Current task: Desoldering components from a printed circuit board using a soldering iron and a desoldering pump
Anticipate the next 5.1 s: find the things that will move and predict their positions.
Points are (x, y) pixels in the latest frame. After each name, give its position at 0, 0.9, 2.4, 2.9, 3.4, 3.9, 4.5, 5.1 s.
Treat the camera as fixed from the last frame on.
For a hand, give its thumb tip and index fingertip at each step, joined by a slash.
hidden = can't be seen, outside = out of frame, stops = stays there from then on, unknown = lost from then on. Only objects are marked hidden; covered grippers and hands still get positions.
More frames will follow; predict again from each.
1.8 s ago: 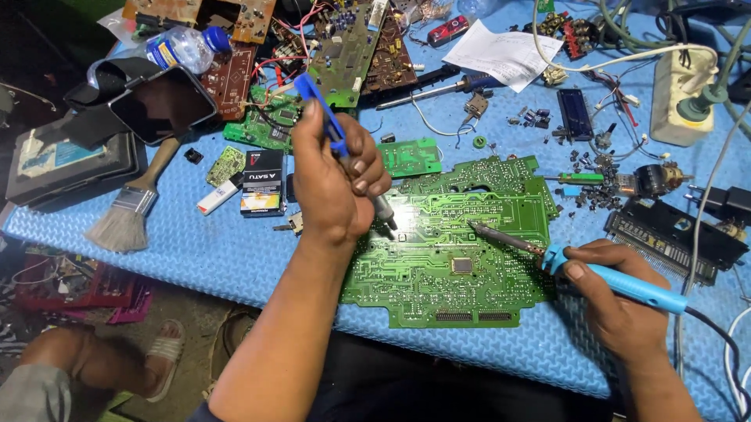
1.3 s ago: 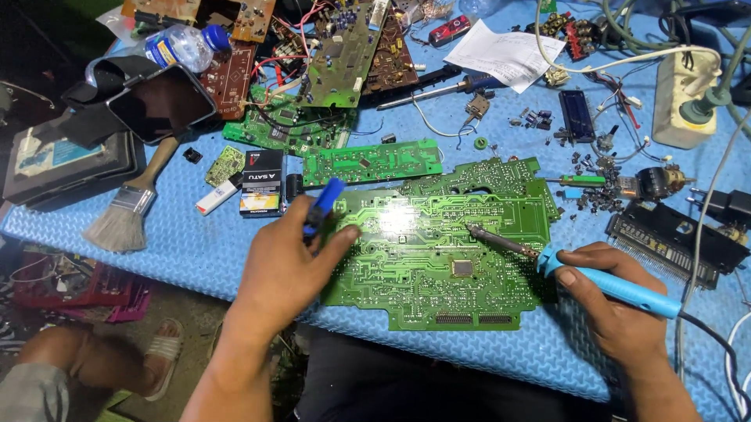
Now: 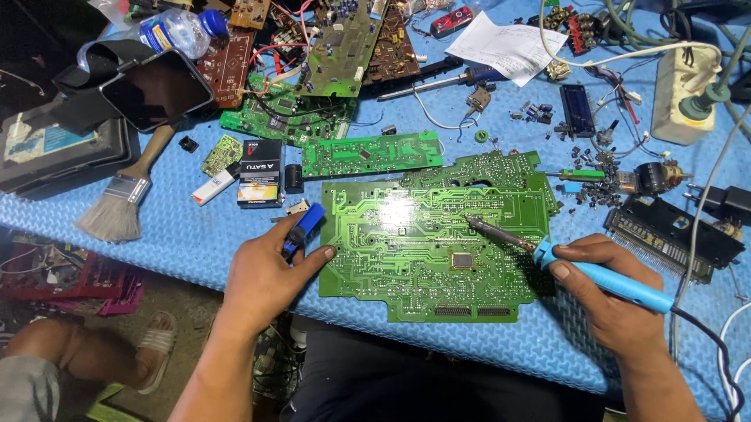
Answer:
light blue soldering iron: (569, 264) (571, 262) (571, 263) (572, 264) (573, 264) (572, 265) (612, 267) (596, 267)
blue and silver desoldering pump: (295, 240) (294, 239) (405, 141) (429, 158) (446, 162) (478, 170) (367, 158) (396, 173)
left hand: (330, 250)/(309, 214) (330, 251)/(309, 215) (420, 124)/(425, 114) (447, 146)/(445, 136) (469, 159)/(467, 147) (500, 171)/(503, 162) (331, 95)/(376, 136) (406, 157)/(384, 117)
right hand: (556, 269)/(562, 256) (559, 266)/(564, 253) (559, 270)/(563, 256) (561, 271)/(564, 256) (558, 271)/(563, 257) (558, 270)/(562, 257) (612, 265)/(605, 254) (589, 267)/(593, 256)

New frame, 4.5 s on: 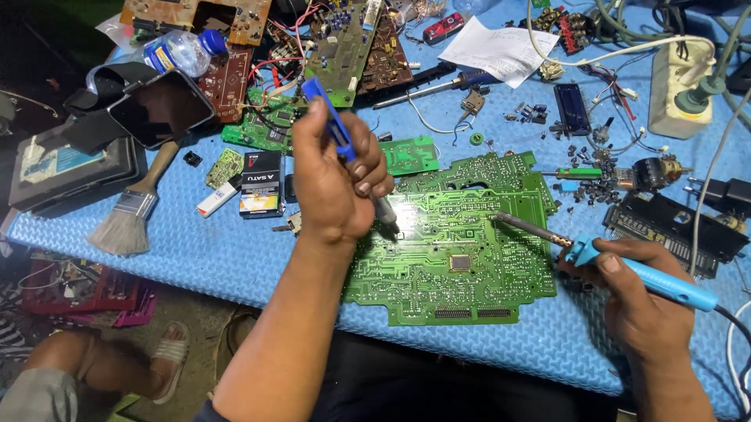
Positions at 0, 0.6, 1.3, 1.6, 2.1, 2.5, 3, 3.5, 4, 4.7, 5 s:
light blue soldering iron: (606, 261) (590, 262) (584, 263) stops
blue and silver desoldering pump: (353, 163) (386, 177) (384, 189) (383, 188) (383, 188) (383, 187) (383, 187) (398, 163) (417, 150) (432, 155) (439, 154)
left hand: (315, 105)/(360, 142) (395, 160)/(373, 123) (392, 171)/(367, 138) (390, 171)/(364, 138) (391, 171)/(362, 136) (391, 170)/(363, 136) (390, 170)/(362, 137) (404, 143)/(403, 124) (429, 127)/(422, 111) (445, 136)/(438, 119) (456, 138)/(448, 118)
right hand: (606, 259)/(599, 249) (583, 262)/(588, 252) (573, 265)/(580, 251) (572, 267)/(579, 252) (573, 268)/(579, 256) (572, 268)/(578, 255) stops

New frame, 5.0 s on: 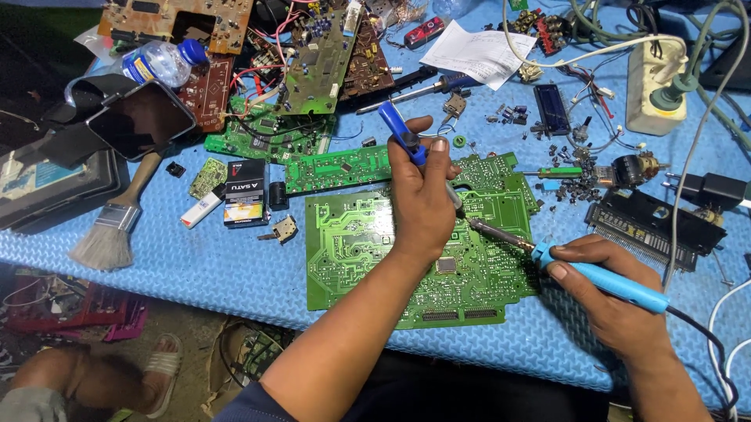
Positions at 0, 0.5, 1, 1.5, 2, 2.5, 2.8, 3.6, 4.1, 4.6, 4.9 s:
blue and silver desoldering pump: (422, 162) (454, 160) (470, 159) (360, 163) (358, 190) (368, 205) (369, 205) (374, 184) (413, 168) (425, 168) (455, 175)
left hand: (438, 145)/(430, 126) (479, 155)/(474, 129) (493, 164)/(492, 140) (322, 100)/(364, 160) (331, 152)/(353, 149) (358, 177)/(363, 172) (359, 179)/(363, 173) (374, 159)/(364, 143) (426, 150)/(418, 140) (444, 158)/(436, 145) (482, 174)/(475, 158)

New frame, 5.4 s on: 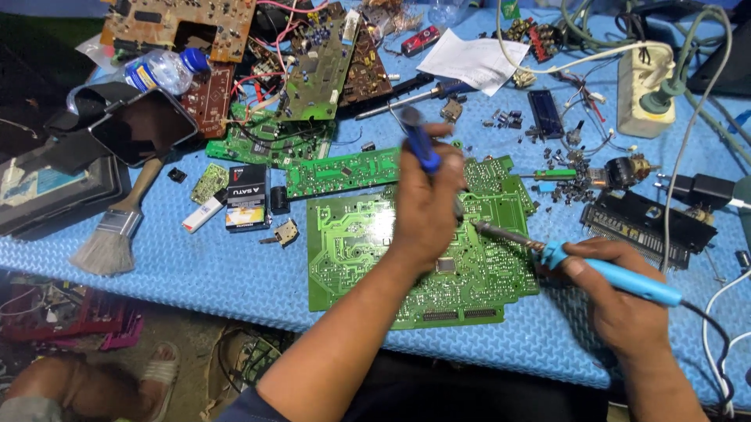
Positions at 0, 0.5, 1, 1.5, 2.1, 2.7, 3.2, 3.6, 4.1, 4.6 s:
light blue soldering iron: (578, 263) (577, 269) (606, 262) (587, 272) stops
blue and silver desoldering pump: (432, 165) (295, 211) (299, 251) (287, 242) (298, 183) (429, 194) (414, 182) (411, 170) (423, 167) (424, 165)
left hand: (455, 159)/(450, 133) (324, 222)/(304, 204) (324, 258)/(309, 245) (311, 253)/(297, 235) (317, 171)/(319, 145) (443, 189)/(441, 176) (377, 144)/(426, 186) (396, 146)/(419, 151) (441, 159)/(433, 148) (439, 158)/(433, 141)
right hand: (572, 264)/(573, 254) (572, 266)/(573, 257) (602, 261)/(602, 249) (580, 269)/(583, 259) (575, 273)/(579, 261) stops

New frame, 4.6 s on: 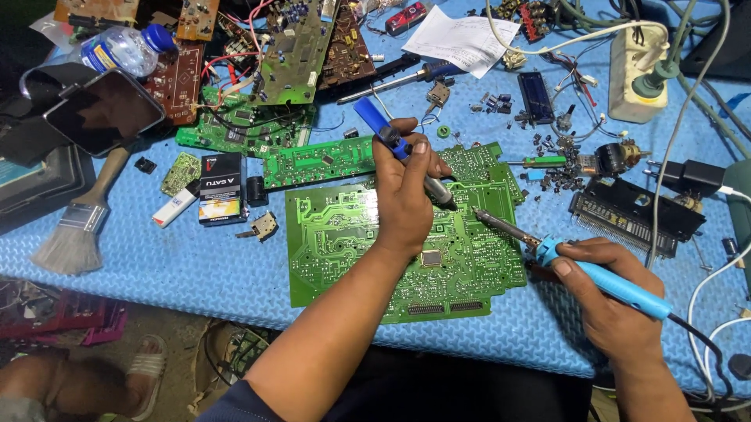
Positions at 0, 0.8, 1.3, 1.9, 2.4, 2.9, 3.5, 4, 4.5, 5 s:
light blue soldering iron: (571, 264) (572, 260) (574, 260) (575, 257) (574, 261) (574, 265) (600, 264) (584, 264) (579, 265) (578, 265)
blue and silver desoldering pump: (406, 154) (407, 154) (412, 154) (423, 156) (451, 158) (464, 166) (397, 153) (386, 148) (402, 147) (411, 146)
left hand: (422, 146)/(415, 128) (416, 141)/(415, 124) (422, 144)/(422, 134) (435, 148)/(433, 136) (472, 157)/(468, 144) (484, 165)/(481, 154) (360, 122)/(410, 145) (364, 117)/(387, 115) (408, 135)/(408, 116) (419, 133)/(416, 114)
right hand: (558, 266)/(566, 255) (558, 265)/(564, 253) (559, 264)/(564, 251) (560, 262)/(564, 250) (557, 265)/(563, 252) (558, 267)/(564, 254) (596, 259)/(595, 250) (577, 262)/(579, 251) (566, 267)/(572, 256) (564, 269)/(571, 256)

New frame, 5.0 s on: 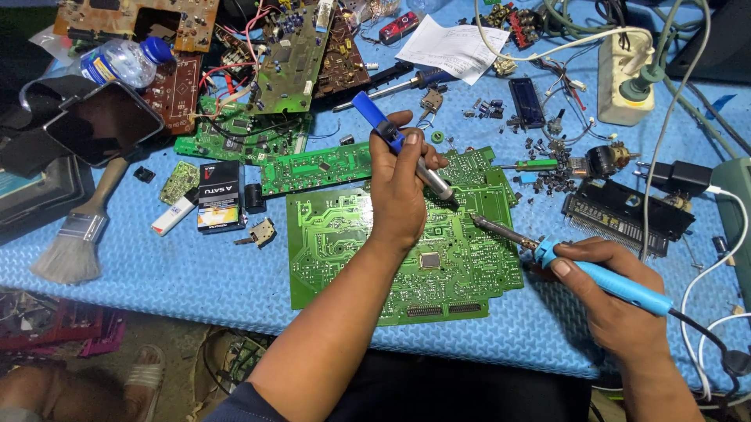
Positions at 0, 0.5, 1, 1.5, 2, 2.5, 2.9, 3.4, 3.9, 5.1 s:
light blue soldering iron: (571, 264) (572, 264) (571, 262) (571, 264) (571, 263) (571, 263) (574, 264) (616, 248) (544, 196) (647, 214)
blue and silver desoldering pump: (406, 150) (397, 170) (405, 148) (420, 155) (428, 159) (441, 168) (441, 164) (362, 163) (284, 250) (245, 244)
large green circuit board: (405, 253) (405, 253) (405, 253) (405, 253) (405, 253) (405, 253) (405, 253) (405, 253) (409, 251) (420, 255)
left hand: (413, 137)/(410, 119) (355, 118)/(398, 169) (407, 130)/(408, 115) (431, 144)/(431, 140) (446, 154)/(444, 146) (461, 168)/(457, 160) (457, 162)/(457, 149) (393, 170)/(383, 159) (318, 271)/(289, 242) (282, 261)/(268, 219)
right hand: (558, 267)/(564, 255) (559, 268)/(562, 254) (558, 267)/(562, 253) (558, 269)/(562, 254) (558, 268)/(561, 253) (557, 268)/(561, 254) (564, 267)/(570, 255) (607, 258)/(616, 230) (496, 232)/(520, 192) (564, 246)/(629, 203)

